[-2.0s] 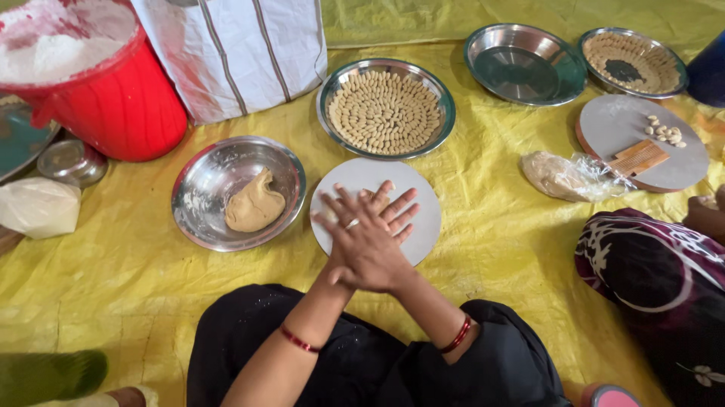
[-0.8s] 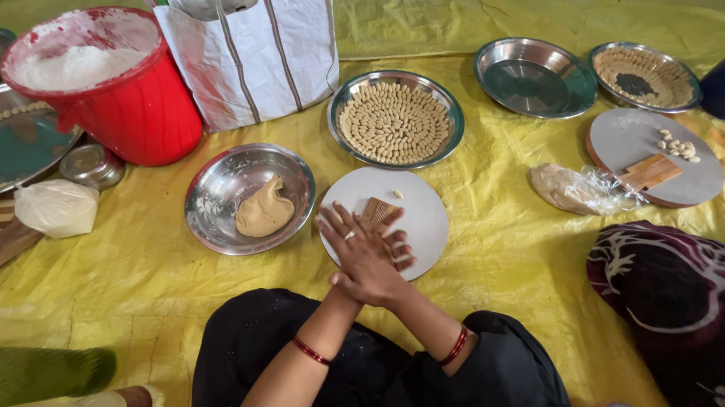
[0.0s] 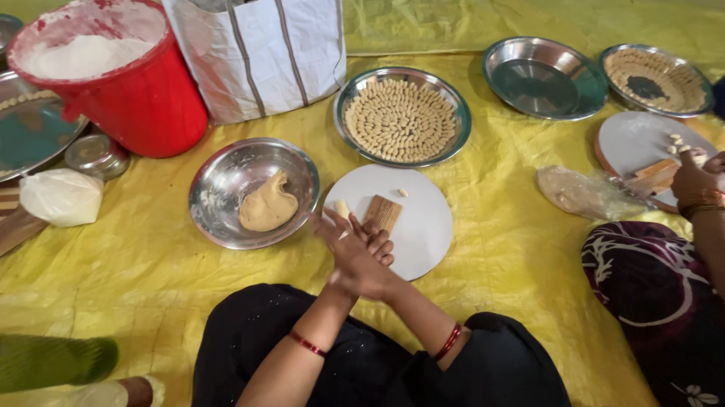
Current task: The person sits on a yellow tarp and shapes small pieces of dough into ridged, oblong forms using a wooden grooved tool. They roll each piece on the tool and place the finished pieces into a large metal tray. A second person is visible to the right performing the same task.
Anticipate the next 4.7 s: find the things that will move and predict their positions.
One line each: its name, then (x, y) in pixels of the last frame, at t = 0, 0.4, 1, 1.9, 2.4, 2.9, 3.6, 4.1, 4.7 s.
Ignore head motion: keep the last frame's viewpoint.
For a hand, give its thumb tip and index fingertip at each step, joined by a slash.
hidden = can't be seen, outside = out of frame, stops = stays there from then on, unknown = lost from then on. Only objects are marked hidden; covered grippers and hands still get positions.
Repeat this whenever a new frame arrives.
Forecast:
small dough piece: hidden (358, 239) (382, 235) (383, 223) (385, 215) (383, 213) (455, 153) stops
left hand: (346, 212)/(376, 224) (328, 206)/(380, 194) (368, 237)/(365, 234) (373, 251)/(371, 197) (375, 254)/(372, 198) (371, 257)/(363, 202) (340, 191)/(344, 180) stops
right hand: (326, 265)/(320, 230) (363, 240)/(367, 228) (385, 236)/(390, 231) (381, 225)/(395, 198) (382, 217)/(400, 186) (390, 210)/(398, 199) (455, 157)/(460, 153) stops

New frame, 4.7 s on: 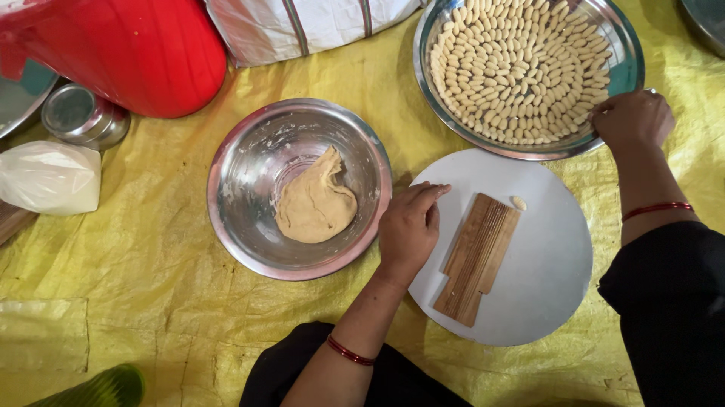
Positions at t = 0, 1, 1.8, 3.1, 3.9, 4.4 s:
small dough piece: (519, 203) (518, 200) (595, 109) hidden hidden hidden
short dough log: hidden hidden hidden (428, 237) (489, 295) (490, 288)
left hand: (433, 202)/(445, 186) (433, 200)/(446, 185) (431, 199)/(444, 185) (430, 240)/(427, 217) (474, 267)/(483, 265) (507, 273)/(498, 285)
right hand: (588, 117)/(601, 113) (525, 208)/(516, 191) (594, 107)/(598, 102) (609, 366)/(607, 352) (501, 310)/(495, 286) (507, 267)/(508, 251)

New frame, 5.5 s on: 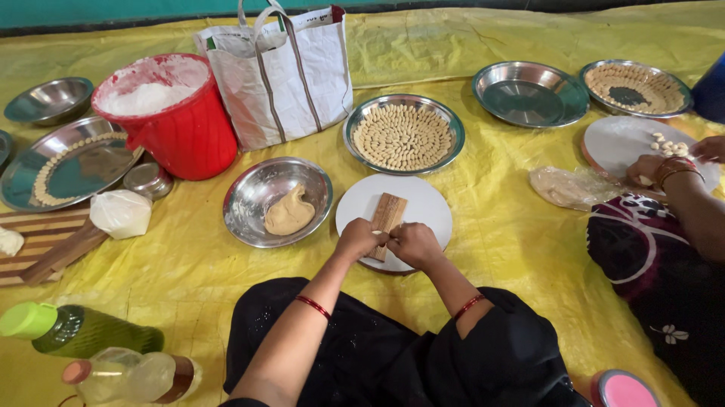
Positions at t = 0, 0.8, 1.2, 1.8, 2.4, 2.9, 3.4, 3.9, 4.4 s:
pinched bit of dough: hidden hidden hidden hidden (400, 217) (437, 206) hidden hidden hidden
left hand: (387, 236)/(378, 240) (373, 227)/(378, 233) (385, 223)/(375, 215) (395, 216)/(393, 229) (391, 218)/(389, 227) (380, 239)/(384, 250) (391, 233)/(389, 238) (396, 222)/(395, 235) (391, 220)/(383, 227)
right hand: (391, 240)/(396, 242) (434, 218)/(432, 207) (386, 242)/(384, 228) (397, 221)/(394, 210) (400, 216)/(401, 217) (440, 201)/(441, 206) (398, 234)/(394, 222) (395, 227)/(394, 223) (393, 222)/(391, 216)

